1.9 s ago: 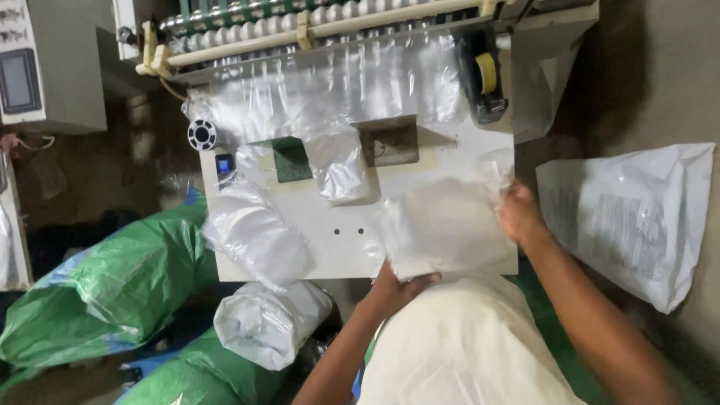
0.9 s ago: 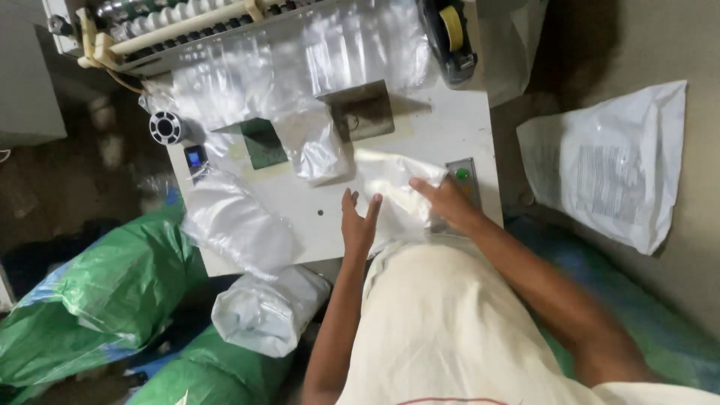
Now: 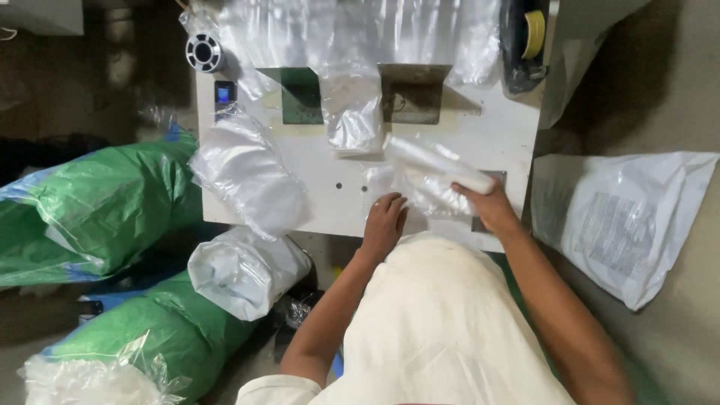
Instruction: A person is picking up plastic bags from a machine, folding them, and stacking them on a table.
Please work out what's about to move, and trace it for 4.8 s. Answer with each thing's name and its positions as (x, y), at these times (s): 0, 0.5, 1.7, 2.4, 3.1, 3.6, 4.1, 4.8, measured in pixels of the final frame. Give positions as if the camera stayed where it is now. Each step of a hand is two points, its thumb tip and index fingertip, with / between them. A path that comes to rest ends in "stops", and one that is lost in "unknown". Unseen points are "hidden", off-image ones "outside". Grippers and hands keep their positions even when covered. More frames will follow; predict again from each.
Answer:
folded bundle of clear plastic bags: (436, 174) (417, 187) (434, 195) (400, 200) (416, 203) (459, 216) (444, 180) (442, 192)
single clear plastic bag: hidden hidden hidden (298, 181) (380, 190) (415, 184) (444, 180) (441, 183)
left hand: (406, 212)/(405, 204) (406, 196)/(400, 170) (307, 229)/(306, 235) (307, 189)/(307, 187) (394, 192)/(394, 194) (445, 190)/(440, 187) (486, 196)/(485, 197) (428, 191)/(423, 165)
right hand: (448, 187)/(465, 170) (422, 186)/(430, 171) (455, 192)/(464, 187) (405, 203)/(415, 197) (432, 210)/(440, 202) (462, 216)/(468, 204) (474, 184)/(469, 188) (436, 210)/(434, 184)

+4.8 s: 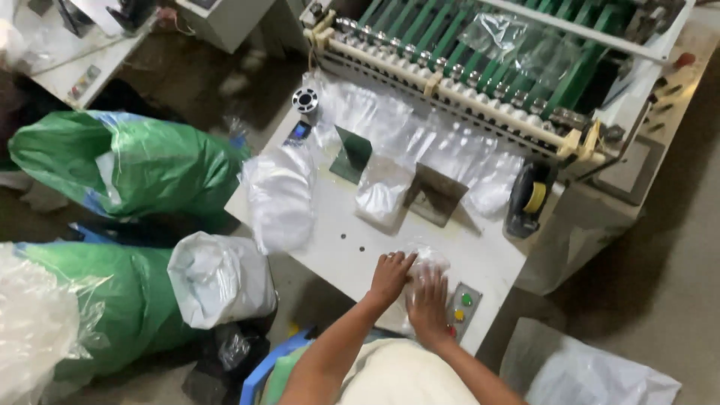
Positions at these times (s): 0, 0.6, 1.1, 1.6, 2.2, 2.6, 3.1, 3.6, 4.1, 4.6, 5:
folded bundle of clear plastic bags: (421, 283) (400, 303) (405, 295) (408, 259) (410, 268) (411, 269) (408, 269) (427, 285) (404, 220) (396, 184) hidden
single clear plastic bag: (423, 276) (400, 303) (405, 295) (408, 259) (410, 268) (411, 269) (408, 269) (427, 285) (404, 220) (396, 184) hidden
left hand: (410, 279)/(415, 255) (406, 283)/(403, 275) (407, 276)/(400, 272) (408, 267)/(407, 266) (418, 285)/(418, 286) (420, 287)/(420, 288) (421, 290)/(420, 291) (419, 260)/(413, 258) (357, 178)/(363, 179) (385, 191)/(372, 180) (368, 186)/(356, 180)
right hand: (409, 295)/(417, 270) (412, 289)/(416, 284) (438, 269)/(441, 262) (527, 227)/(528, 241) (526, 240)/(522, 251) (526, 239)/(520, 250) (499, 253)/(491, 266) (426, 268)/(441, 276) (404, 212)/(414, 220) (387, 187)/(402, 202) (409, 219)/(410, 238)

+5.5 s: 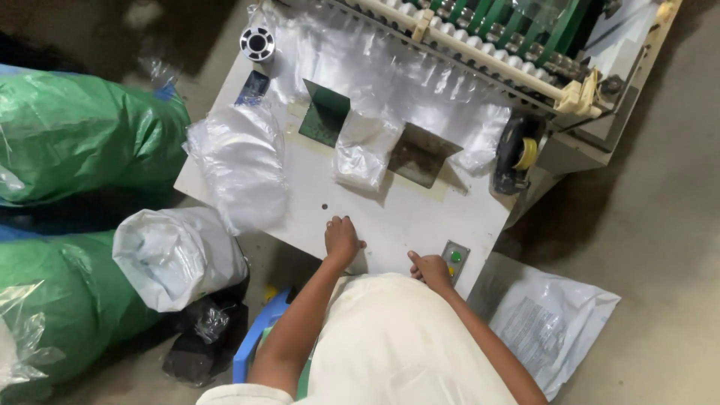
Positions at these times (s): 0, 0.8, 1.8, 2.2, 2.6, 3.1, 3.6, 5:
stack of clear plastic bags: (452, 113) (452, 113) (452, 113) (452, 113) (471, 120) (532, 168) (434, 255) (388, 225)
stack of clear plastic bags: (332, 62) (332, 62) (332, 62) (332, 62) (322, 67) (406, 213) (384, 200) (384, 200)
left hand: (363, 247)/(348, 232) (362, 245)/(349, 239) (316, 159)/(323, 165) (281, 73)/(293, 101) (296, 53)/(283, 74) (382, 203)/(374, 186) (388, 258)/(379, 206) (308, 213)/(307, 215)
right hand: (409, 255)/(411, 272) (407, 255)/(409, 270) (407, 256)/(408, 266) (477, 164)/(480, 164) (481, 142)/(498, 147) (533, 188)/(557, 176) (452, 293)/(460, 265) (383, 234)/(390, 221)

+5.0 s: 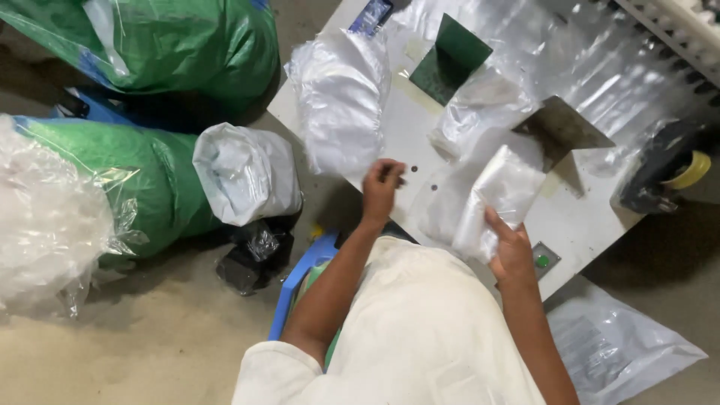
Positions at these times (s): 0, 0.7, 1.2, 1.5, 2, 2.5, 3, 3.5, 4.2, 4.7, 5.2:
stack of clear plastic bags: (501, 202) (491, 184) (503, 201) (486, 201) (492, 211) (501, 214) (477, 200) (503, 242) (483, 252) (509, 226) (484, 225)
stack of clear plastic bags: (461, 189) (461, 189) (461, 189) (461, 189) (461, 189) (461, 189) (461, 189) (502, 228) (483, 240) (522, 207) (494, 205)
single clear plastic bag: hidden (361, 111) (411, 149) (433, 164) (479, 202) (498, 213) (477, 200) hidden hidden hidden hidden
left hand: (407, 164)/(404, 165) (372, 134)/(371, 140) (415, 152)/(418, 154) (455, 166)/(446, 169) (485, 177)/(484, 183) (512, 230)/(516, 228) (482, 177)/(442, 154) (502, 249)/(490, 228) (489, 228)/(466, 199) (487, 228)/(476, 204) (467, 222)/(471, 201)
right hand: (487, 210)/(495, 197) (475, 198)/(497, 184) (487, 212)/(503, 204) (472, 212)/(484, 199) (489, 234)/(501, 216) (502, 228)/(507, 233) (517, 212)/(530, 208) (525, 249)/(524, 223) (518, 244)/(509, 243) (520, 230)/(525, 225) (502, 228)/(515, 231)

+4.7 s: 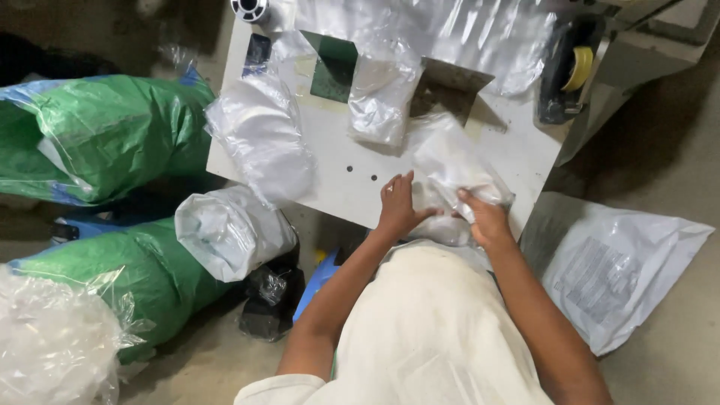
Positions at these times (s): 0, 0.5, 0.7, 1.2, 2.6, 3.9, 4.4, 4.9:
stack of clear plastic bags: (448, 191) (430, 199) (419, 196) (416, 200) (406, 201) (438, 191) (414, 191) (405, 205)
stack of clear plastic bags: (456, 169) (435, 176) (421, 192) (415, 196) (402, 192) (438, 191) (414, 191) (405, 205)
single clear plastic bag: hidden hidden hidden hidden (368, 181) (433, 191) (417, 181) (405, 201)
left hand: (429, 201)/(414, 183) (407, 203)/(399, 184) (408, 213)/(405, 186) (403, 213)/(398, 186) (377, 191)/(379, 184) (434, 204)/(443, 182) (413, 178)/(417, 158) (406, 175)/(404, 166)
right hand: (457, 190)/(464, 184) (444, 195)/(462, 192) (441, 191)/(449, 171) (410, 198)/(436, 187) (434, 185)/(437, 176) (454, 174)/(466, 170) (411, 207)/(417, 186) (402, 213)/(396, 190)

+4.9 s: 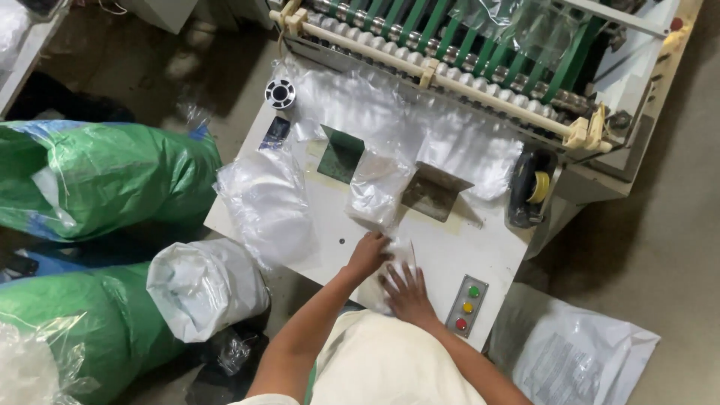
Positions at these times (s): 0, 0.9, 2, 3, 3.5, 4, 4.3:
clear bag filled with folded packets: (379, 188) (379, 188) (379, 188) (390, 178) (407, 176) (345, 242) (261, 298)
stack of clear plastic bags: (388, 279) (392, 283) (401, 258) (390, 156) hidden hidden hidden
stack of clear plastic bags: (388, 279) (392, 283) (401, 258) (390, 156) hidden hidden hidden
single clear plastic bag: (388, 276) (392, 283) (401, 258) (390, 156) hidden hidden hidden
left hand: (391, 251)/(391, 243) (396, 263)/(388, 258) (420, 259)/(421, 257) (378, 167)/(360, 163) (388, 185)/(375, 171) (331, 257)/(323, 246) (220, 305)/(235, 301)
right hand: (385, 287)/(382, 264) (453, 242)/(457, 239) (433, 251)/(439, 265) (387, 168)/(400, 172) (415, 179)/(416, 175) (353, 255)/(360, 253) (248, 298)/(256, 284)

